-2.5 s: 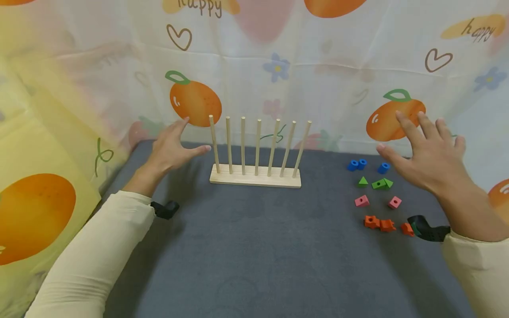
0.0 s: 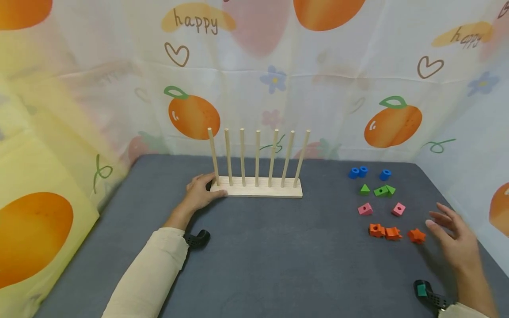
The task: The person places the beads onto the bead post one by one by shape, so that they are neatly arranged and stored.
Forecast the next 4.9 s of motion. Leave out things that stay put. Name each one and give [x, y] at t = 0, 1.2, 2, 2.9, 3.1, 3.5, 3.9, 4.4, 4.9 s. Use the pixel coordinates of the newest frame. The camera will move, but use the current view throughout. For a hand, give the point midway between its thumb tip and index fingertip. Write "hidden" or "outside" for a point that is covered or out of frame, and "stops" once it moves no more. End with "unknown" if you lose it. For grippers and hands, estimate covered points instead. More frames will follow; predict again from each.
orange star bead: [417, 236] [425, 230] [411, 210] [404, 176] [393, 165] [367, 148] [322, 135] [268, 122] [236, 116]
right hand: [426, 211] [411, 225] [401, 206] [397, 177] [389, 167] [365, 148] [320, 133] [265, 124] [231, 118]

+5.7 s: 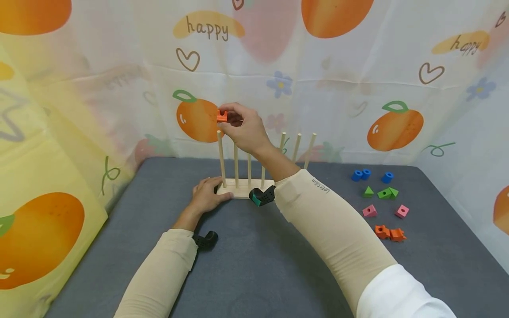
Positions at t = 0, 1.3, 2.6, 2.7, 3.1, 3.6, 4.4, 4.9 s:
orange star bead: [222, 117] [219, 136] [222, 166] [222, 168] [223, 179] [223, 182] stops
right hand: [213, 118] [212, 134] [216, 165] [216, 167] [218, 177] [221, 180] [235, 170] [260, 157]

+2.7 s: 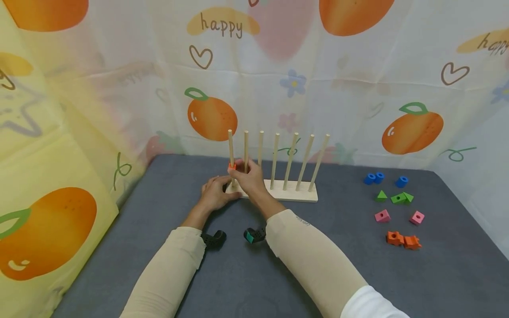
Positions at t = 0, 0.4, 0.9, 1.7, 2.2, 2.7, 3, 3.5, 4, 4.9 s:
orange star bead: [232, 167] [232, 178] [233, 181] stops
right hand: [226, 166] [228, 176] [230, 179] [245, 170] [272, 158] [317, 162] [359, 168] [434, 178] [431, 207] [398, 237]

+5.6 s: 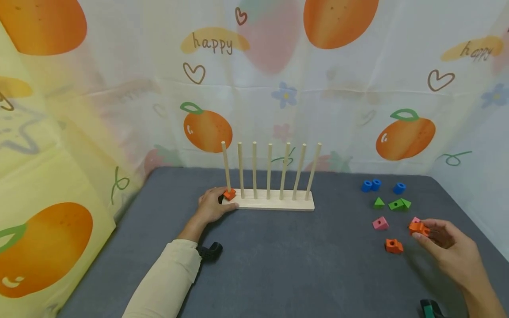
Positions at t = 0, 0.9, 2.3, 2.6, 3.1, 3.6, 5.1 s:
orange star bead: [418, 228] [389, 193] [291, 133] [263, 124] [232, 122] [221, 130] [223, 154]
right hand: [408, 227] [383, 191] [284, 132] [256, 124] [223, 122] [211, 129] [218, 149]

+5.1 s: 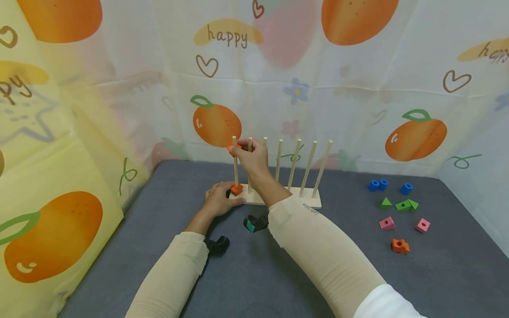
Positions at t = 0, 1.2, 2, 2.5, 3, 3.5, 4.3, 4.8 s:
orange star bead: [233, 149] [235, 177] [236, 183] stops
right hand: [229, 144] [231, 174] [236, 177] [245, 175] [268, 173] [305, 182] [405, 200] [410, 221]

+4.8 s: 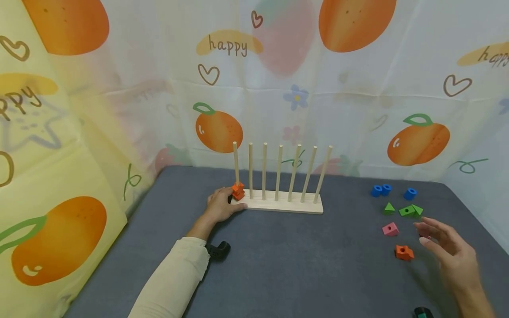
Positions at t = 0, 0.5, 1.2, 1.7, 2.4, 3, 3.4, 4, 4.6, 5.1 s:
orange star bead: [404, 253] [403, 251] [413, 239] [410, 222] [387, 193] [351, 155] [308, 132] [260, 118] [235, 123] [231, 138]
right hand: [413, 226] [397, 241] [399, 233] [401, 216] [383, 188] [352, 150] [308, 125] [255, 113] [229, 119] [223, 133]

